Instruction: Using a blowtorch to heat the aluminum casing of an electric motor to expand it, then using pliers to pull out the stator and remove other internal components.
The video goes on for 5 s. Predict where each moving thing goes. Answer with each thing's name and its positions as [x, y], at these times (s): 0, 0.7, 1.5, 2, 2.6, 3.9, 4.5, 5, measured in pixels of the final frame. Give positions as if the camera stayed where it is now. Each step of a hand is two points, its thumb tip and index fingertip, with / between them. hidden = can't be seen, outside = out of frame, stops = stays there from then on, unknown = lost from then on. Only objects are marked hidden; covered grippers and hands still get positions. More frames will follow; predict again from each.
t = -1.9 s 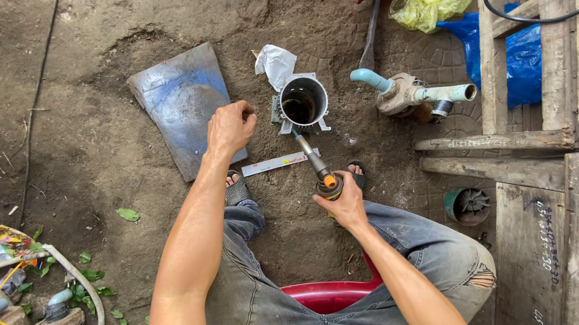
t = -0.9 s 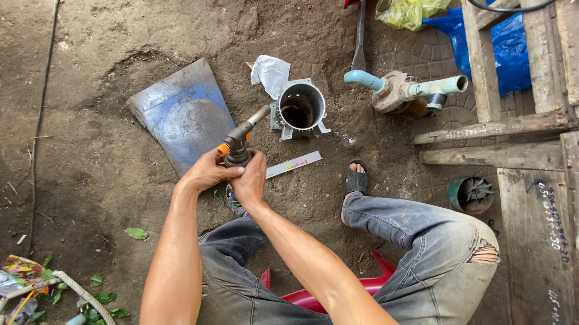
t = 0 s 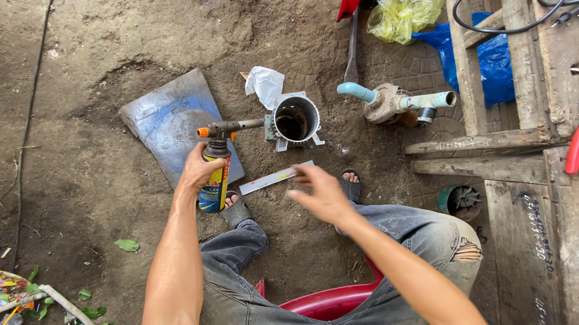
blowtorch with yellow gas canister: [215, 157] [210, 155] [212, 148] [211, 157] [212, 145] [213, 147] [212, 148] [208, 124]
left hand: [230, 168]/[218, 155] [228, 163]/[212, 152] [229, 156]/[210, 143] [227, 167]/[211, 154] [229, 153]/[207, 138] [230, 156]/[205, 137] [231, 158]/[210, 139] [224, 139]/[207, 116]
right hand: [290, 197]/[295, 171] [446, 202]/[450, 192] [443, 202]/[445, 193] [443, 201]/[445, 192] [443, 201]/[444, 192] [443, 201]/[445, 192] [475, 192]/[483, 183] unknown

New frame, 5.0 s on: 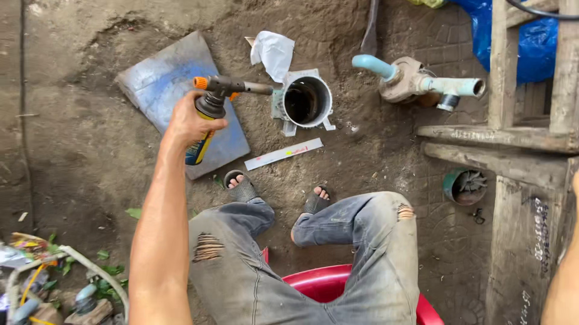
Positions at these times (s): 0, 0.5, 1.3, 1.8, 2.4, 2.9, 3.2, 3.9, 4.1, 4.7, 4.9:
blowtorch with yellow gas canister: [209, 111] [187, 89] [199, 43] [203, 44] [223, 27] [240, 31] [230, 26] [215, 46] [213, 59] [222, 50] [225, 49]
red-handled needle-nose pliers: hidden hidden [299, 189] [312, 174] [315, 195] [310, 227] [303, 199] [295, 134] [311, 146] [312, 159] [312, 158]
left hand: [226, 128]/[208, 101] [199, 108]/[189, 81] [200, 63]/[206, 37] [201, 64]/[211, 38] [222, 46]/[232, 23] [237, 48]/[251, 24] [230, 42]/[240, 20] [216, 69]/[218, 34] [215, 82]/[216, 45] [222, 72]/[225, 36] [226, 71]/[233, 35]

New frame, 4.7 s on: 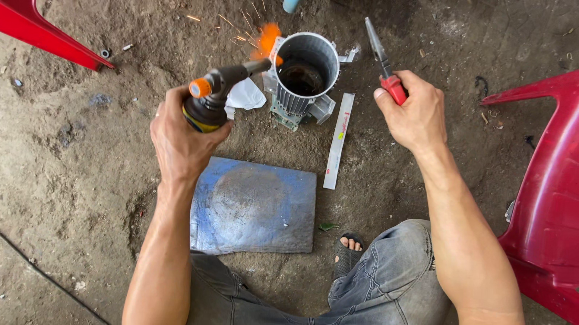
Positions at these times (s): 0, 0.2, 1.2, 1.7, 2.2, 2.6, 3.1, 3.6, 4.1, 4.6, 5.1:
blowtorch with yellow gas canister: [205, 112] [207, 108] [186, 107] [200, 135] [235, 165] [264, 176] [280, 186] [323, 192] [345, 201] [405, 176] [445, 123]
red-handled needle-nose pliers: [389, 79] [388, 80] [390, 75] [397, 79] [412, 114] [354, 180] [357, 183] stops
left hand: [228, 130]/[193, 97] [230, 124]/[196, 86] [212, 118]/[173, 90] [221, 150]/[181, 116] [253, 184]/[224, 156] [284, 190]/[248, 162] [294, 201]/[268, 172] [347, 211]/[308, 184] [361, 229]/[322, 195] outside/[282, 309] outside/[437, 294]
right hand: [381, 99]/[384, 85] [381, 99]/[384, 85] [382, 94]/[386, 82] [388, 96]/[391, 84] [398, 129]/[409, 126] [348, 190]/[360, 179] [353, 196]/[360, 180] [338, 241]/[331, 196] [343, 232]/[347, 207] [415, 209]/[406, 172] [471, 145]/[436, 115]

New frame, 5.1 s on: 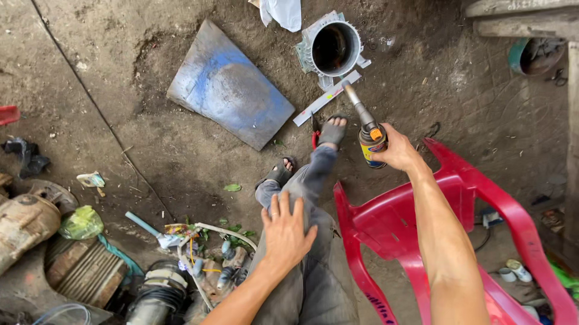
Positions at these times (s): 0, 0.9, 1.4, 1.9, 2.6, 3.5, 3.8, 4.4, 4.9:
blowtorch with yellow gas canister: [373, 143] [443, 80] [432, 41] [453, 50] [446, 49] [446, 51] [438, 38] [424, 18] [440, 38]
left hand: [315, 233]/[299, 205] [365, 185]/[342, 172] [346, 167]/[322, 161] [369, 165]/[349, 159] [392, 153]/[379, 145] [479, 68]/[450, 53] [463, 72]/[428, 48] [408, 121]/[399, 124] [432, 114]/[422, 102]
right hand: [372, 162]/[375, 135] [455, 100]/[436, 73] [445, 57]/[424, 42] [467, 69]/[443, 50] [455, 73]/[436, 52] [455, 72]/[436, 41] [428, 61]/[437, 21] [415, 39]/outside [424, 61]/[448, 20]

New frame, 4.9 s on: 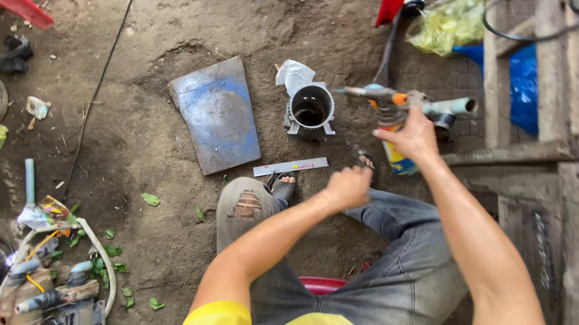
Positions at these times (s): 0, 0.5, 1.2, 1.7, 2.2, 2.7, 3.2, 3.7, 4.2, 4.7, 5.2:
blowtorch with yellow gas canister: [392, 129] [327, 160] [310, 168] [312, 179] [307, 179] [313, 176] [320, 175] [324, 175] [318, 175] [315, 172] [384, 173]
red-handled needle-nose pliers: [270, 182] [270, 182] [270, 182] [266, 188] [307, 185] [366, 181] [340, 166] [338, 165] [330, 165] [328, 165] [477, 130]
left hand: [368, 200]/[363, 184] [327, 200]/[314, 170] [312, 187]/[304, 157] [307, 187]/[302, 160] [302, 189]/[303, 160] [315, 193]/[310, 166] [327, 191]/[313, 165] [320, 188]/[305, 168] [312, 154]/[316, 172] [308, 166]/[297, 167] [379, 167]/[369, 173]
right hand: [374, 139]/[402, 122] [310, 162]/[342, 158] [298, 200]/[305, 198] [242, 200]/[261, 192] [296, 212]/[302, 211] [364, 182]/[358, 182] [314, 193]/[329, 172] [313, 188]/[324, 171] [311, 189]/[323, 172] [309, 188]/[322, 168] [441, 151]/[457, 125]

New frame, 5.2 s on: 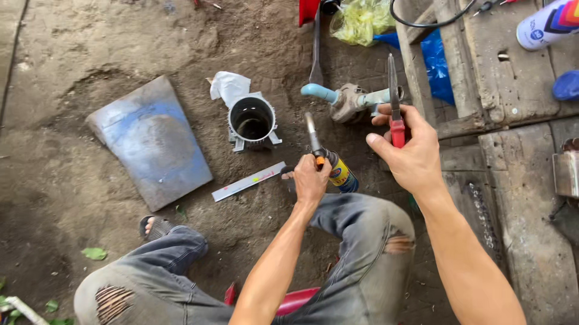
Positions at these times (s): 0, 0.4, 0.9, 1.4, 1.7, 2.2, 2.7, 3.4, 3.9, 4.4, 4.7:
blowtorch with yellow gas canister: [333, 167] [360, 174] [352, 184] [339, 179] [339, 179] [339, 179] [339, 179] [339, 179] [339, 179] [339, 179] hidden
red-handled needle-nose pliers: [396, 119] [321, 107] [279, 85] [265, 97] [240, 87] [130, 121] [178, 137] [236, 212] [243, 227] [236, 239] [174, 262]
finned aluminum motor casing: [252, 120] [252, 120] [252, 120] [251, 122] [238, 115] [145, 155] [149, 161] stops
stator with copper windings: [567, 172] [567, 172] [567, 172] [567, 172] [567, 172] [567, 172] [567, 172] [567, 172] [528, 183] [496, 193] [243, 167]
left hand: [324, 165]/[317, 173] [352, 167]/[342, 174] [343, 182]/[329, 182] [290, 202]/[293, 200] [252, 273]/[257, 256] [267, 251]/[269, 245] [245, 259]/[246, 253] [244, 224]/[241, 229] [245, 235]/[240, 238] [241, 225]/[235, 225] [187, 186]/[219, 166]
right hand: [371, 143]/[380, 117] [333, 129]/[333, 115] [293, 92]/[296, 86] [290, 94]/[296, 97] [270, 74]/[281, 73] [146, 118]/[156, 117] [193, 144]/[202, 132] [521, 207]/outside unknown

